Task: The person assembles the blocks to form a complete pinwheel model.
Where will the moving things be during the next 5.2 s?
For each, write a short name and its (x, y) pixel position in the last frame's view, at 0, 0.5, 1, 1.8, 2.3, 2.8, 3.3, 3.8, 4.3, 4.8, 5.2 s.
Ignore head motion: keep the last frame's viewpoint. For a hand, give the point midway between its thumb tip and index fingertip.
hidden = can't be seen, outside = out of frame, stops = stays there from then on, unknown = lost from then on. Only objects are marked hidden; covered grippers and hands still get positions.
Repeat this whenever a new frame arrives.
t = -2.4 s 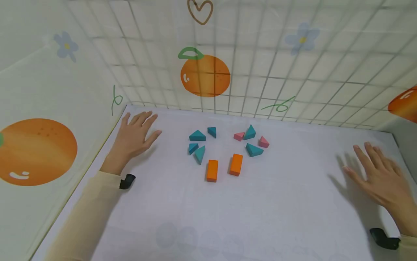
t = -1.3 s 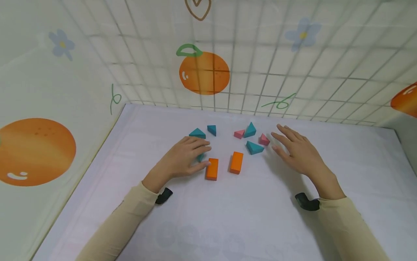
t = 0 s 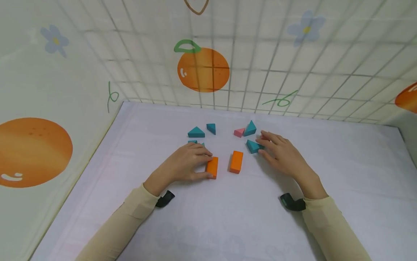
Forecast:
orange rectangular block: (212, 167) (213, 167) (213, 167) (212, 167) (214, 168) (216, 168) (217, 169) (219, 169) (220, 169) stops
orange rectangular block: (236, 162) (236, 162) (234, 161) (232, 158) (231, 156) (230, 152) (230, 151) (228, 151) (226, 151) stops
left hand: (211, 170) (211, 168) (211, 169) (211, 169) (213, 169) (215, 170) (215, 173) (216, 172) stops
right hand: (257, 147) (249, 153) (235, 165) (234, 166) (235, 166) (234, 163) (234, 162) (232, 163) stops

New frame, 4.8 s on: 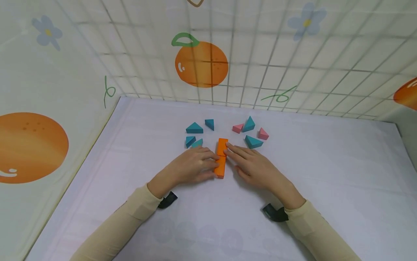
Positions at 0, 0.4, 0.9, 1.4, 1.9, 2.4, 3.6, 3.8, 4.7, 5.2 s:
small pink triangular block: (238, 128) (238, 128) (238, 128) (238, 128) (238, 128) (237, 128) (230, 134) (228, 134) (224, 133) (223, 134)
right hand: (229, 160) (229, 160) (229, 161) (229, 160) (238, 147) (239, 135) (228, 135) (227, 136) (224, 138) (222, 140)

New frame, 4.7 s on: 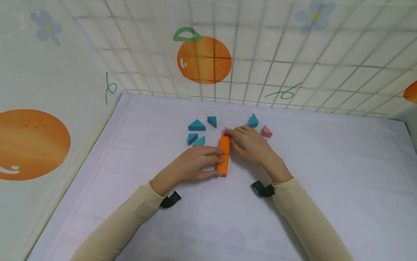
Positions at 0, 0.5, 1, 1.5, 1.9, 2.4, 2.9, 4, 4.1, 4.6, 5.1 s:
right hand: (227, 136) (225, 138) (224, 138) (224, 138) (224, 139) (224, 140) (224, 140) (256, 125) (256, 126) (255, 126) (247, 130)

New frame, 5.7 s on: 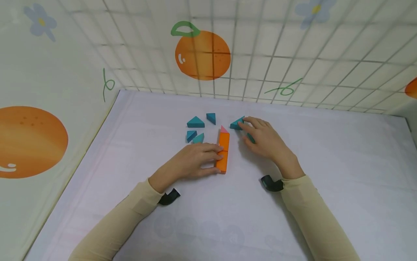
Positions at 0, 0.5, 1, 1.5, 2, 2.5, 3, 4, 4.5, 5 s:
large teal triangular block: (238, 124) (237, 124) (234, 126) (231, 127) stops
right hand: (240, 130) (237, 131) (237, 131) (235, 133) (233, 134) (232, 134) stops

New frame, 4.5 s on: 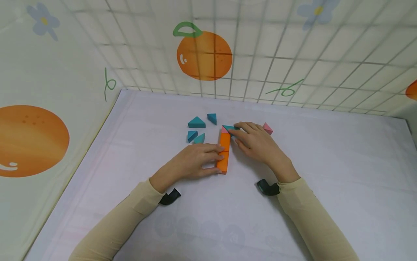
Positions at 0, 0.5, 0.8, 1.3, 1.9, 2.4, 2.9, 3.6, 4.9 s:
small pink triangular block: (268, 128) (268, 128) (268, 128) (267, 129) (267, 129) (263, 124) (256, 122) (250, 120) (243, 120)
right hand: (231, 136) (231, 136) (230, 136) (252, 124) (263, 133) (260, 132) (254, 128) (251, 126) (242, 127)

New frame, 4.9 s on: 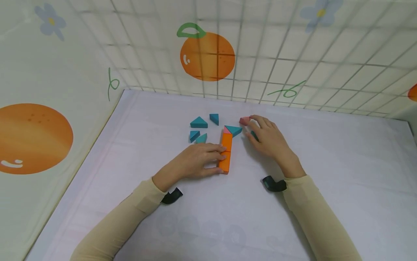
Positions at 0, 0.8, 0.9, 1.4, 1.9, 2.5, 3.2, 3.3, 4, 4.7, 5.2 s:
small pink triangular block: (245, 120) (236, 121) (234, 122) (232, 123) stops
right hand: (244, 127) (236, 128) (233, 129) (231, 129) (230, 131) unknown

